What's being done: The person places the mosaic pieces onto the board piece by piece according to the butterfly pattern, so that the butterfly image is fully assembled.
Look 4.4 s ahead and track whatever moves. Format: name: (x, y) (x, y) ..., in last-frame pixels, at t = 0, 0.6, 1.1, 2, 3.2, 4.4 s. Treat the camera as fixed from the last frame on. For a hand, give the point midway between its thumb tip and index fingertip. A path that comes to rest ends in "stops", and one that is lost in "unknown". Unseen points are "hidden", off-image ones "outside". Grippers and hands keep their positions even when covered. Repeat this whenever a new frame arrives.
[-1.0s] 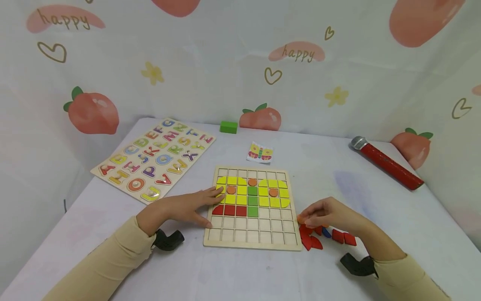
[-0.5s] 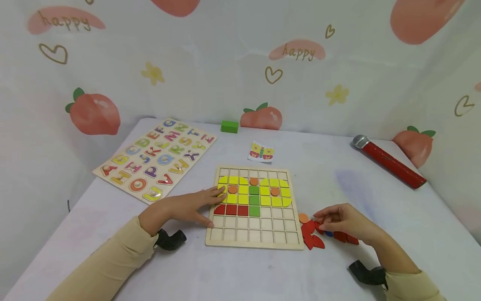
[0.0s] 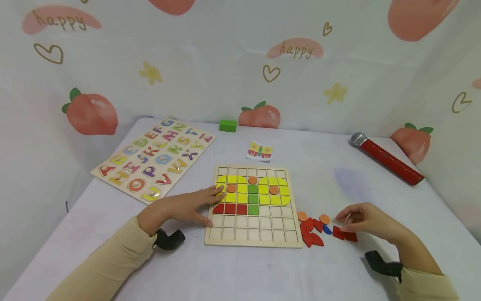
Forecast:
red square tile: (338, 233) (338, 232) (335, 223) (270, 209) (265, 210) (265, 210)
red square tile: (350, 237) (350, 237) (350, 237) (350, 237) (350, 237) (311, 207)
right hand: (336, 227) (336, 234) (331, 227) (272, 207) (317, 218) (309, 206)

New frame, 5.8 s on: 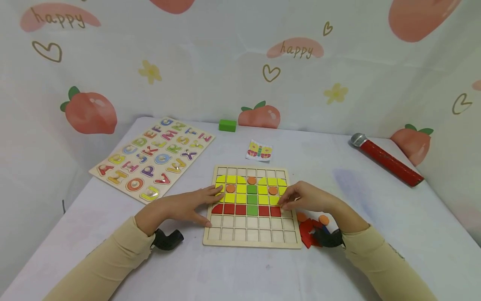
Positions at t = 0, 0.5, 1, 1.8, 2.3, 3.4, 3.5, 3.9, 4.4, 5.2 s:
red quarter-circle tile: (304, 231) (304, 231) (304, 230) (295, 209) (290, 208) (286, 212) stops
right hand: (280, 209) (301, 227) (302, 231) (292, 214) (288, 210) (287, 215) (287, 215) (302, 221) (305, 229) (294, 226)

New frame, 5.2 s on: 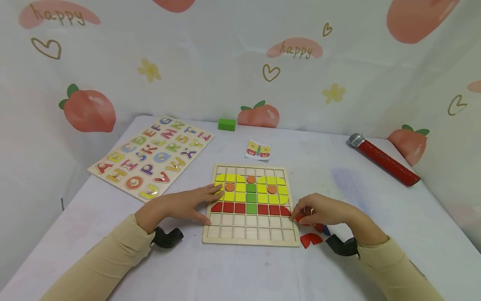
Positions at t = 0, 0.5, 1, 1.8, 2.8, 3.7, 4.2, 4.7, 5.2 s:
red quarter-circle tile: (300, 217) (251, 209) (215, 215) stops
right hand: (293, 224) (244, 211) (215, 213) (209, 222) (208, 225) (209, 216) (208, 216) (209, 217) (216, 216)

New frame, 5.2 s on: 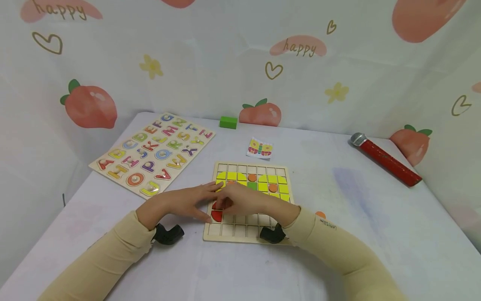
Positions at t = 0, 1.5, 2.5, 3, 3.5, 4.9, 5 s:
orange round tile: (301, 210) (301, 210) (276, 207) (239, 209) (229, 216) stops
right hand: (217, 214) (313, 225) (271, 208) (236, 209) (231, 214) (304, 241) (305, 240)

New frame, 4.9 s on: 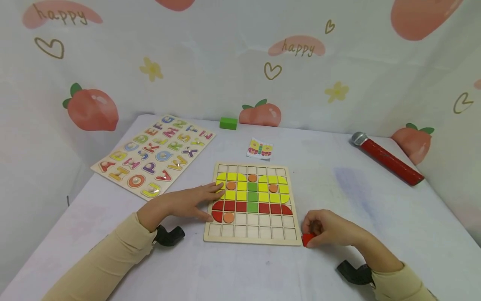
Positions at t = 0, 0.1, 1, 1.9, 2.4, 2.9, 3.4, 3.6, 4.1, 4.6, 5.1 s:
red quarter-circle tile: (307, 239) (307, 239) (248, 218) (240, 217) stops
blue semicircle tile: (328, 230) (328, 230) (328, 230) (328, 230) (328, 230) (328, 230) (327, 228) (328, 227) (311, 216) (260, 215) (253, 216)
right hand: (305, 241) (305, 240) (248, 217) (244, 217) (289, 214) (324, 226) (325, 231) (326, 230) (306, 217) (259, 216) (254, 220)

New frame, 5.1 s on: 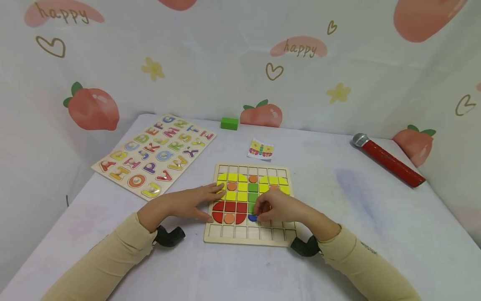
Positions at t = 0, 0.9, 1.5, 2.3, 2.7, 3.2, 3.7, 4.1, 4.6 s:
red quarter-circle tile: (320, 227) (320, 227) (320, 225) (301, 218) (270, 219) (266, 220) stops
right hand: (254, 221) (281, 216) (313, 226) (297, 219) (271, 220) (267, 223) (261, 224) (274, 221) (315, 217)

